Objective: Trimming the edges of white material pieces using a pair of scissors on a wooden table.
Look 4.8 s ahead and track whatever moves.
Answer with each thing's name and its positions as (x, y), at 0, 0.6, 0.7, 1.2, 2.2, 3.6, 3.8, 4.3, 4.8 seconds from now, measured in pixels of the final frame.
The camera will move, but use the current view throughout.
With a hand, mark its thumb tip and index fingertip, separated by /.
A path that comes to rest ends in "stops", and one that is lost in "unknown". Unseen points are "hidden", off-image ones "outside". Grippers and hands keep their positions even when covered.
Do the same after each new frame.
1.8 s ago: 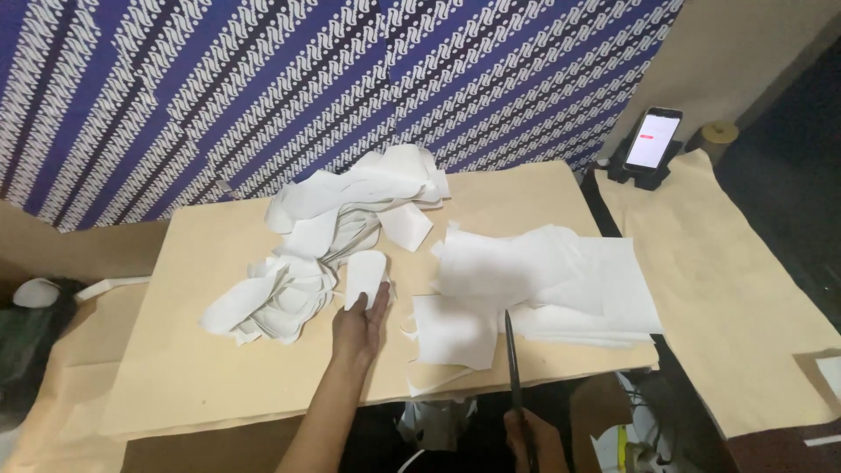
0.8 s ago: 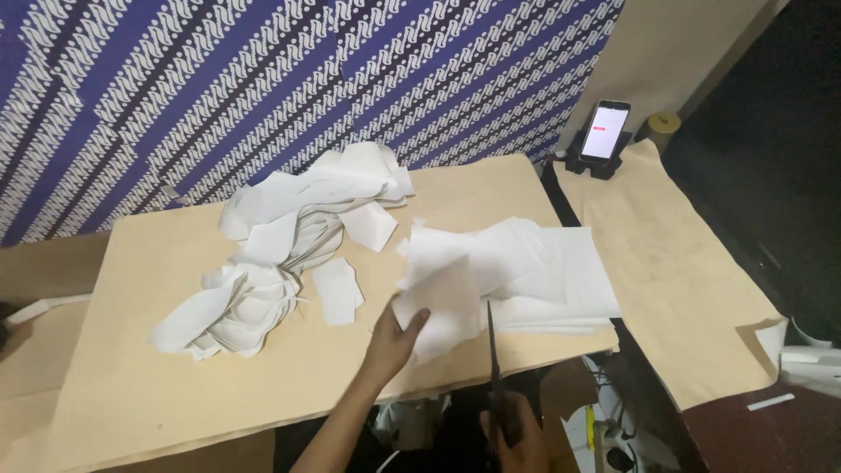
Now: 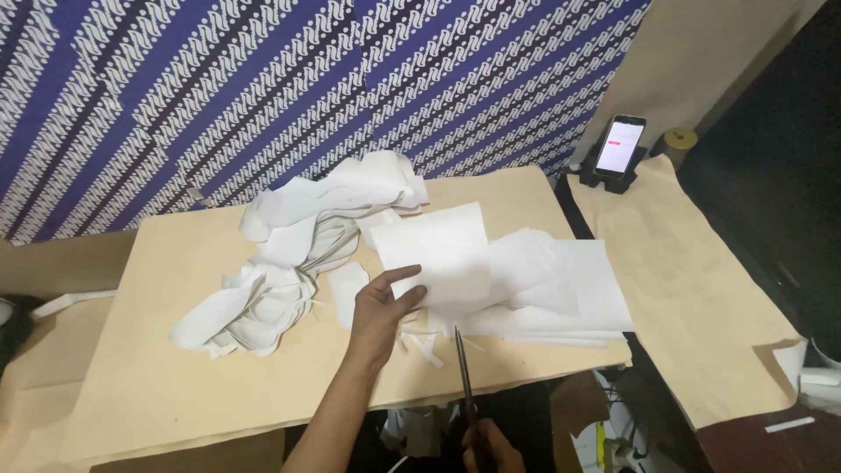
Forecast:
black scissors: (469, 398) (481, 383) (482, 381) (487, 383) (477, 385) (487, 385) (495, 380) (488, 376) (486, 376)
white material piece: (435, 260) (467, 275) (471, 276) (475, 279) (464, 292) (463, 334) (468, 352) (456, 355) (450, 367)
left hand: (424, 289)/(419, 266) (459, 326)/(447, 282) (461, 328)/(448, 285) (463, 335)/(451, 289) (459, 315)/(448, 267) (472, 341)/(464, 292) (481, 357)/(475, 303) (462, 335)/(460, 287) (464, 331)/(465, 326)
right hand: (471, 442)/(465, 450) (474, 419)/(464, 398) (477, 411)/(466, 394) (472, 396)/(467, 416) (479, 426)/(473, 432) (476, 419)/(472, 411) (481, 409)/(488, 387) (489, 423)/(477, 433) (487, 426)/(471, 384)

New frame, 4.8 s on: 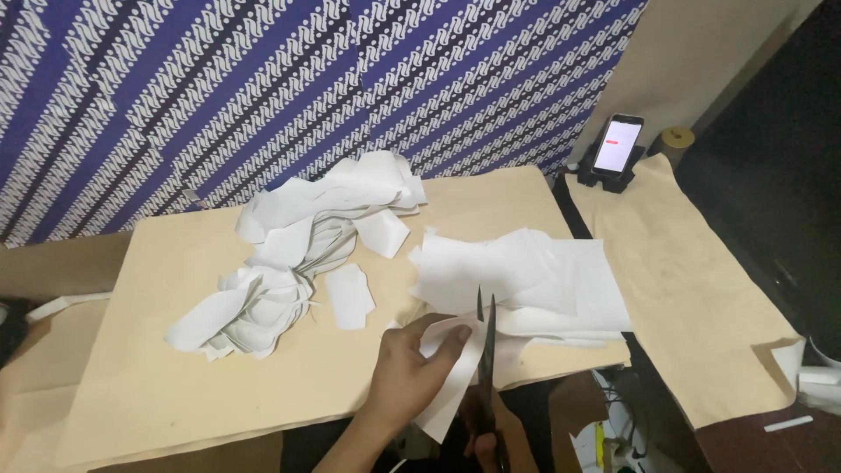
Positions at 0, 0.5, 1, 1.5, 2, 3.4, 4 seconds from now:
black scissors: (485, 376) (483, 377) (483, 384) (497, 373) (469, 372) (475, 376) (482, 370)
white material piece: (449, 368) (432, 363) (419, 359) (459, 315) (406, 314) (407, 312) (420, 322)
left hand: (464, 331)/(464, 326) (460, 321)/(471, 316) (460, 328)/(468, 323) (459, 351)/(453, 303) (457, 324)/(449, 296) (452, 335)/(440, 298) (458, 356)/(455, 316)
right hand: (486, 426)/(470, 384) (493, 426)/(474, 444) (485, 405)/(487, 439) (503, 408)/(483, 424) (465, 422)/(442, 394) (472, 428)/(470, 447) (481, 417)/(458, 426)

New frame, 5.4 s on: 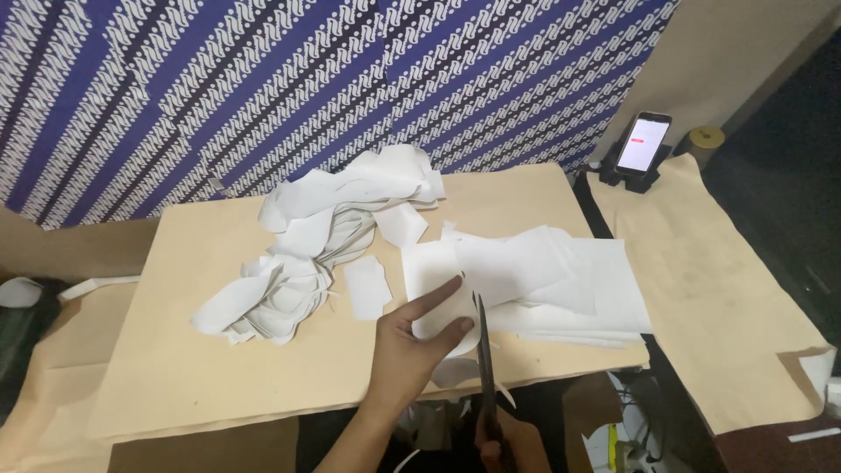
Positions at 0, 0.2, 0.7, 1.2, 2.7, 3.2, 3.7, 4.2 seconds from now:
black scissors: (488, 378) (489, 381) (489, 381) (493, 378) (507, 369) (526, 349) (537, 334) (479, 366)
white material piece: (438, 292) (441, 294) (446, 310) (456, 315) (478, 334) (447, 373) (452, 328) (413, 306)
left hand: (468, 320)/(459, 281) (470, 321)/(464, 279) (466, 331)/(463, 275) (475, 337)/(473, 281) (496, 351)/(493, 289) (447, 379)/(473, 316) (469, 351)/(462, 324) (435, 310)/(443, 321)
right hand: (488, 431)/(480, 447) (486, 435)/(484, 445) (485, 416)/(478, 434) (484, 425)/(482, 447) (496, 404)/(488, 409) (511, 365)/(491, 384) (483, 343)/(498, 347) (467, 388)/(470, 393)

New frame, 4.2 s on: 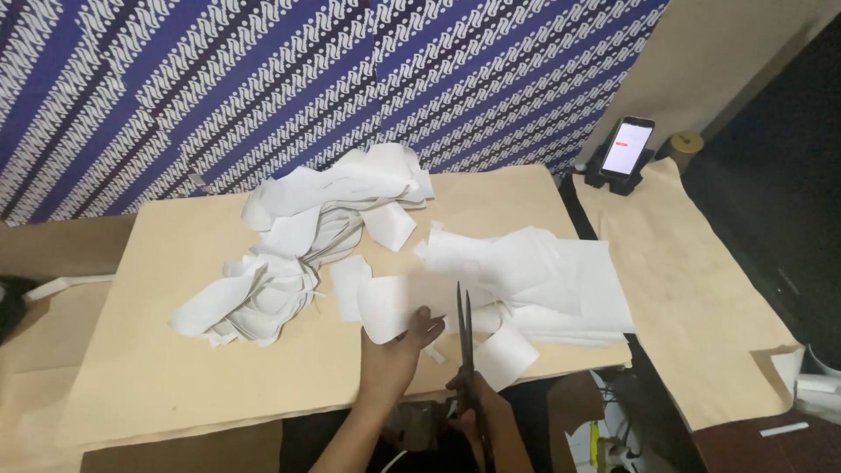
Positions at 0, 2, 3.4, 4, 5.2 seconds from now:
black scissors: (468, 365) (567, 396) (539, 357) (506, 356) (471, 378)
white material piece: (405, 306) (371, 271) (377, 267) stops
white material piece: (506, 356) (506, 356) (450, 370) (384, 309) (408, 322)
left hand: (427, 310)/(434, 321) (392, 301)/(372, 299) (420, 348)/(435, 336) (417, 308)/(394, 287) (446, 318)/(421, 300)
right hand: (456, 387)/(459, 392) (553, 408)/(549, 418) (491, 371)/(508, 370) (479, 370)/(470, 386) (460, 408)/(456, 381)

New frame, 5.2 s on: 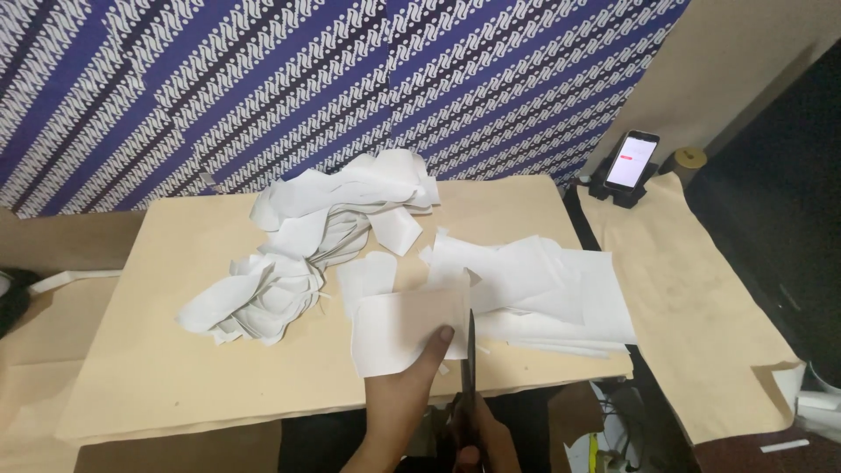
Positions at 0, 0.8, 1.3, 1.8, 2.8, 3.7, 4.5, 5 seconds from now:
black scissors: (469, 388) (477, 377) (472, 382) (522, 351) (468, 382) (468, 377) (465, 383) (472, 384)
white material piece: (410, 330) (420, 340) (420, 337) (438, 338) (429, 293) (430, 296) (432, 321) (438, 336)
left hand: (447, 327)/(422, 309) (461, 343)/(430, 316) (457, 346)/(435, 321) (444, 363)/(422, 311) (451, 330)/(446, 292) (453, 331)/(447, 294) (456, 320)/(447, 280) (461, 336)/(453, 299)
right hand: (458, 418)/(454, 391) (466, 421)/(463, 382) (461, 416)/(461, 396) (468, 371)/(482, 368) (455, 403)/(456, 385) (463, 406)/(458, 423) (463, 395)/(456, 422) (465, 438)/(462, 391)

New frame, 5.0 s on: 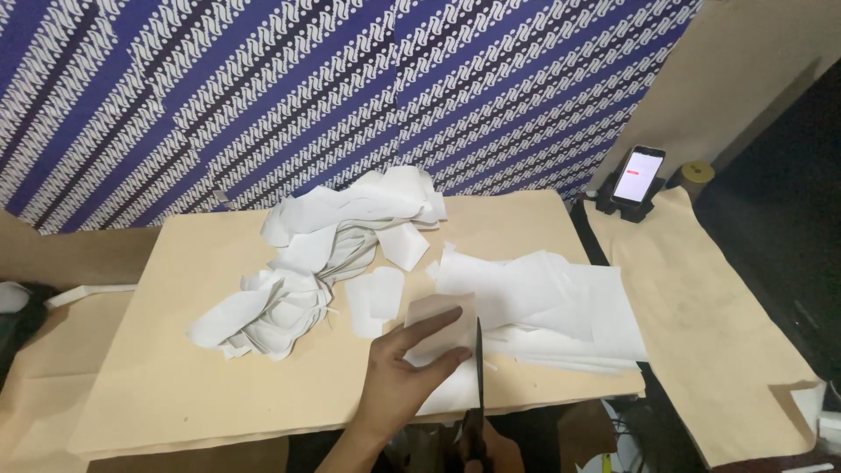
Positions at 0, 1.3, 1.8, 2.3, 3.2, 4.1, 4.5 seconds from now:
white material piece: (443, 352) (444, 379) (424, 370) (404, 338) (410, 351) (406, 336) (424, 351)
left hand: (466, 353)/(458, 315) (469, 386)/(472, 334) (439, 381)/(435, 280) (452, 334)/(458, 349) (459, 339)/(442, 389) (450, 327)/(436, 377) (465, 345)/(441, 389)
right hand: (472, 457)/(469, 408) (479, 428)/(472, 429) (474, 447)/(476, 469) (468, 446)/(456, 446) (473, 444)/(460, 440) (477, 457)/(469, 451) (467, 430)/(464, 427)

